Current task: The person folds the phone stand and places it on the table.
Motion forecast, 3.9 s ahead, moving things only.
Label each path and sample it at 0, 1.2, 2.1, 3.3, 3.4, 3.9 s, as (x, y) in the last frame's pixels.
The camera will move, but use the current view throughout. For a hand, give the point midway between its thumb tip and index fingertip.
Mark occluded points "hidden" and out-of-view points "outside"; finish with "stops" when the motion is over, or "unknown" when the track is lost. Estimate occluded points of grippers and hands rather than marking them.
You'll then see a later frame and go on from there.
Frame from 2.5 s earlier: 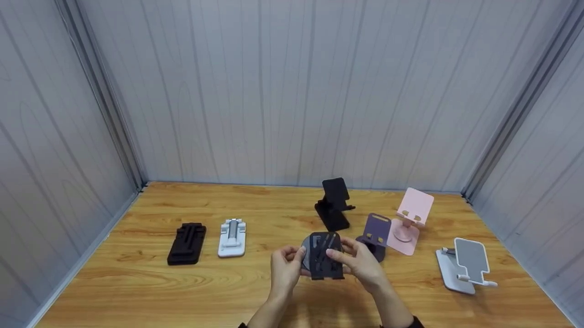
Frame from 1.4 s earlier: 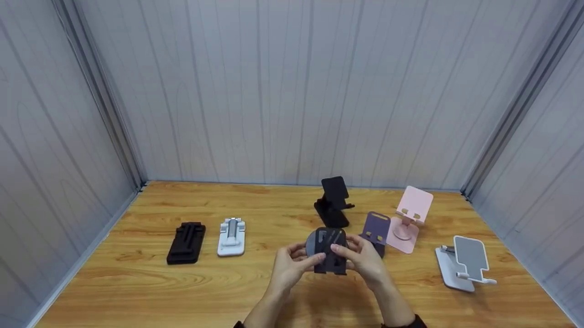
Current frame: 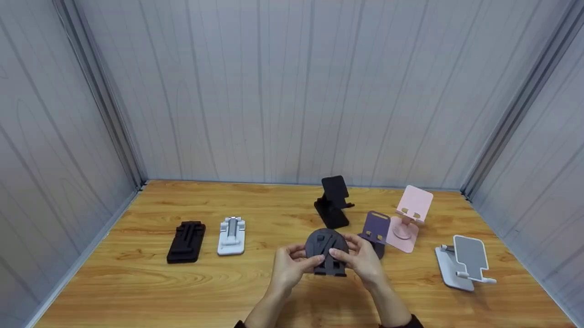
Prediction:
dark gray round-base phone stand: (327, 251) (327, 251) (301, 240) (278, 236) stops
left hand: (314, 250) (315, 256) (289, 244) (266, 237) stops
right hand: (331, 241) (330, 243) (359, 225) (384, 229) (382, 230) (380, 234)

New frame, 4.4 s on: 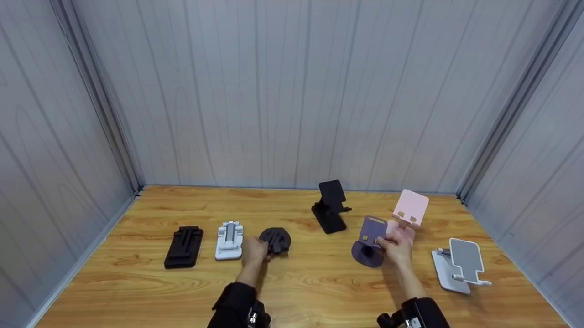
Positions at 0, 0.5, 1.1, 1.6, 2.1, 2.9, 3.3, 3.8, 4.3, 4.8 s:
purple round-base phone stand: hidden (361, 234) (346, 240) (338, 248) (336, 251) (333, 257) stops

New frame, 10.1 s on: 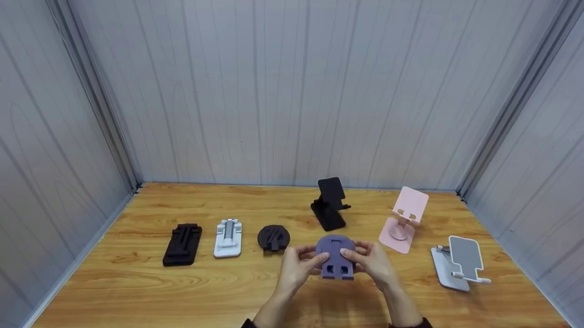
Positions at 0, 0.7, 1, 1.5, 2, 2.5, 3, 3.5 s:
purple round-base phone stand: (336, 256) (338, 256) (337, 256) (333, 254) (324, 247) (316, 241) (312, 240) hidden
left hand: (322, 250) (326, 257) (325, 259) (321, 258) (311, 249) (304, 240) (300, 238) unknown
right hand: (339, 246) (339, 246) (338, 247) (337, 244) (351, 237) (360, 215) (354, 208) unknown

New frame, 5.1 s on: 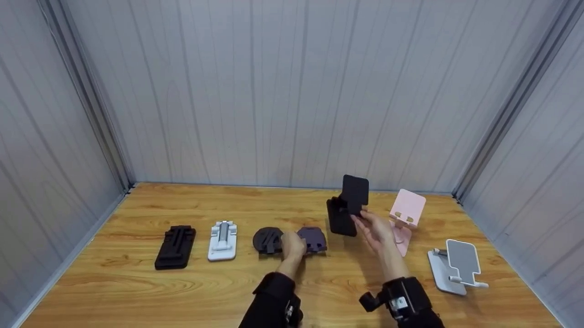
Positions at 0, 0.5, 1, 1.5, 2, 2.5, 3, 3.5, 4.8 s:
black rectangular phone stand: (349, 205) (341, 212) (337, 223) (333, 236) (341, 254) (343, 260) (341, 261) (340, 262) (342, 267)
left hand: (301, 239) (312, 217) (317, 228) (310, 243) (319, 260) (321, 268) (321, 269) stops
right hand: (356, 209) (354, 219) (353, 232) (351, 242) (359, 236) (362, 244) (356, 241) (353, 237) (358, 239)

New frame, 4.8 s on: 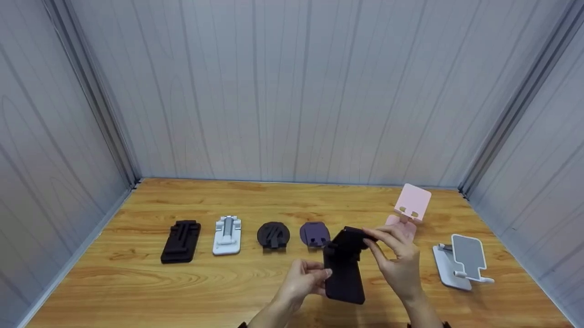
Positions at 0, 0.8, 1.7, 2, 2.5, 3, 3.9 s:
black rectangular phone stand: (346, 261) (327, 251) (322, 247) (322, 247) (326, 249) (329, 251) (297, 265)
left hand: (326, 268) (313, 252) (307, 244) (310, 244) (311, 247) (314, 249) (281, 264)
right hand: (362, 234) (336, 255) (332, 263) (331, 264) (336, 258) (343, 244) (357, 230)

